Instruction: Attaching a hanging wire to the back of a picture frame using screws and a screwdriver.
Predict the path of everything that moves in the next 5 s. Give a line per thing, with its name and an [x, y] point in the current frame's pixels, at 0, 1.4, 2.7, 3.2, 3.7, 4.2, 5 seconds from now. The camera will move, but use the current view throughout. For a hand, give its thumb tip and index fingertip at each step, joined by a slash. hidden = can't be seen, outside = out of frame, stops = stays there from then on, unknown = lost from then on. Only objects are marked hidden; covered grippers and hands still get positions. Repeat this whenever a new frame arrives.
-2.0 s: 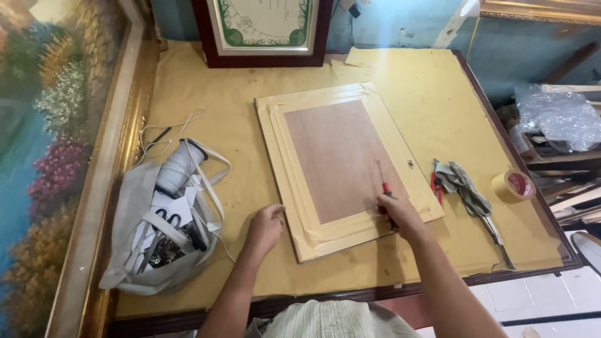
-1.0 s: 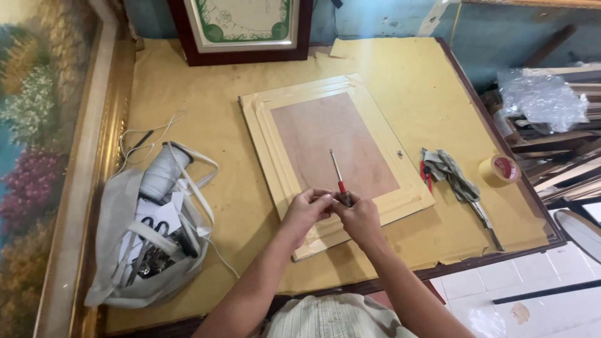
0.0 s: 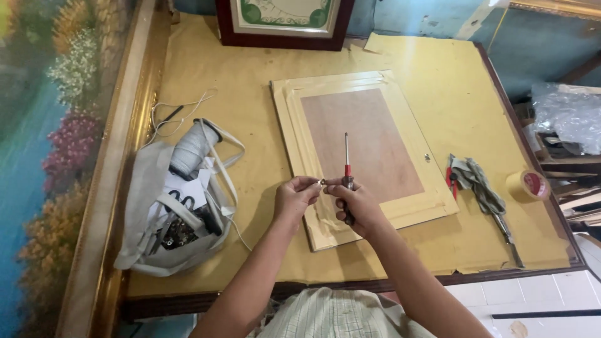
screwdriver with red and clear handle: [347, 178] [421, 175] [330, 185] [331, 185] [322, 172] [313, 169] [308, 168]
small metal hanger with screw: [321, 183] [304, 182] [302, 178] [302, 179] [299, 180] stops
left hand: [322, 185]/[317, 181] [304, 186]/[300, 180] [298, 184]/[300, 181] [298, 184]/[300, 181] [297, 182]/[298, 177] [297, 181]/[296, 175] [296, 189]/[293, 186]
right hand: [327, 190]/[326, 183] [411, 178]/[417, 173] [340, 195]/[337, 180] [340, 196]/[336, 181] [331, 175]/[324, 165] [324, 169]/[313, 167] [315, 169]/[313, 145]

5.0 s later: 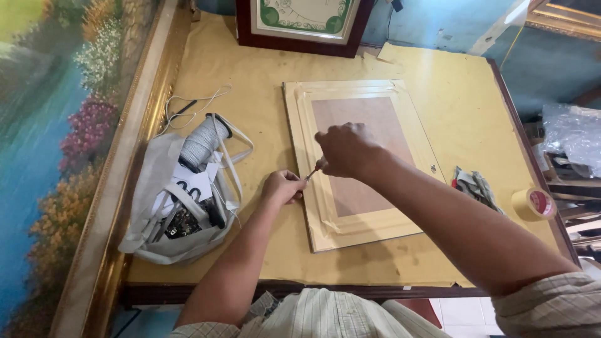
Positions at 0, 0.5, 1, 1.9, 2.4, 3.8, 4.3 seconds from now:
screwdriver with red and clear handle: [317, 167] [308, 176] [308, 176] [304, 177] stops
right hand: [325, 168]/[324, 145] [297, 163]/[322, 160] [317, 159]/[327, 163] [314, 167]/[314, 178] [309, 173]/[313, 184] [306, 176]/[304, 173] [304, 177]/[312, 178]

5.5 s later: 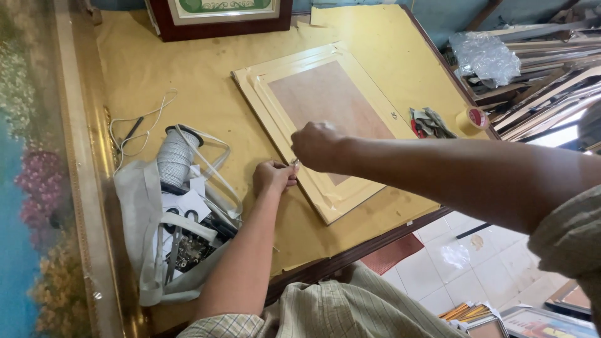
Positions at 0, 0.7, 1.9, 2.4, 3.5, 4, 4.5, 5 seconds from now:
right hand: [309, 152]/[313, 158] [303, 162]/[313, 146] [314, 166]/[306, 136] [305, 158]/[305, 155] [303, 166]/[298, 159] [314, 160]/[306, 169] [314, 153]/[312, 156] [303, 164]/[299, 135]

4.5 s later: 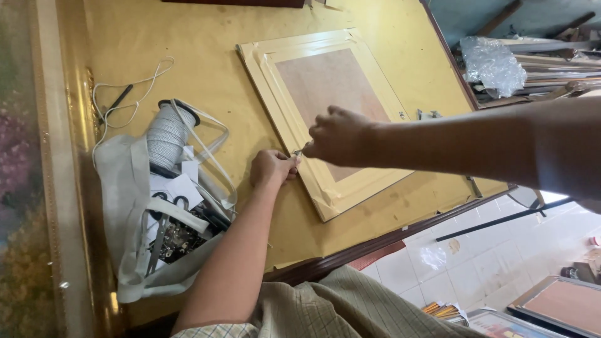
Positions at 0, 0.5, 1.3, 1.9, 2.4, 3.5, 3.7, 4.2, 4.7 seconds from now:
screwdriver with red and clear handle: [306, 148] [308, 144] [304, 152] [306, 146] [303, 143] [309, 130] [315, 132] [311, 138] [310, 141]
small metal hanger with screw: [296, 154] [296, 153] [298, 155] [298, 152] [297, 152] [298, 139] [302, 142] stops
left hand: [296, 161]/[291, 164] [296, 161]/[292, 164] [298, 161]/[292, 165] [297, 160]/[291, 165] [296, 162]/[292, 163] [308, 143]/[291, 140] [305, 143]/[295, 145] stops
right hand: [322, 148]/[320, 151] [309, 159]/[308, 127] [318, 155]/[325, 158] [320, 142]/[314, 140] [299, 136]/[298, 129] [322, 122]/[323, 128] [322, 126]/[330, 133] [324, 138]/[322, 141] [327, 141]/[322, 144]

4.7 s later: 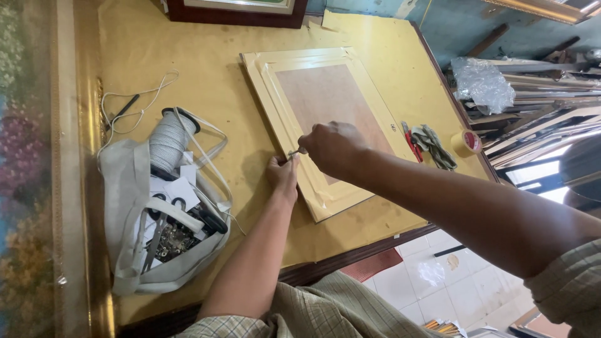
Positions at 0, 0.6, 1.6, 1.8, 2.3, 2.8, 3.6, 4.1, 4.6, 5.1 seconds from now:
screwdriver with red and clear handle: [300, 150] [298, 152] [294, 149] [293, 148] [295, 148] [297, 149] [310, 160] [272, 163] [241, 175] [250, 187]
white hanging cord: [238, 224] [238, 224] [238, 224] [238, 224] [238, 224] [238, 224] [238, 224] [238, 224] [239, 223] [229, 145]
left hand: [296, 153]/[290, 157] [296, 153]/[292, 156] [294, 160]/[289, 160] [296, 158]/[291, 159] [294, 160]/[290, 159] [298, 159]/[291, 162] [298, 146]/[290, 153] [251, 164]/[248, 164] [204, 196]/[208, 195] [210, 123]/[218, 144]
right hand: [317, 150]/[312, 153] [312, 158]/[313, 157] [295, 167]/[298, 173] [290, 150]/[289, 140] [300, 164]/[308, 170] [306, 148]/[302, 140] [321, 166]/[316, 158] [283, 189]/[270, 182] [261, 210]/[251, 194] [249, 122]/[237, 139]

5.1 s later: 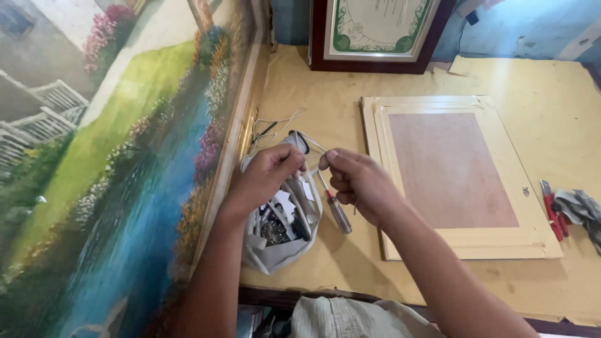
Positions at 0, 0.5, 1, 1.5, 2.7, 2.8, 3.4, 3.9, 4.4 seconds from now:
white hanging cord: [314, 170] [390, 137] [503, 176] [472, 202] [406, 135] [431, 132] [424, 202] [421, 201] [359, 231]
spool of white cord: [295, 145] [295, 145] [291, 159] [277, 163] [277, 163] [277, 163] [277, 163] [277, 163] [292, 163]
red utility knife: [550, 210] [550, 210] [550, 210] [550, 210] [550, 210] [550, 210] [550, 210] [549, 201] [477, 175]
left hand: [303, 152]/[306, 168] [278, 143]/[274, 163] [392, 174]/[386, 191] [399, 202]/[388, 209] [388, 157]/[382, 166] [380, 155]/[377, 168] [355, 170]/[357, 171] [348, 171]/[350, 174] [303, 182]/[303, 164]
right hand: [331, 155]/[320, 167] [519, 126]/[531, 141] outside [588, 182]/[577, 179] [463, 106]/[453, 122] [507, 103]/[500, 116] [555, 227]/[556, 227] [549, 220]/[562, 214] [490, 193]/[473, 190]

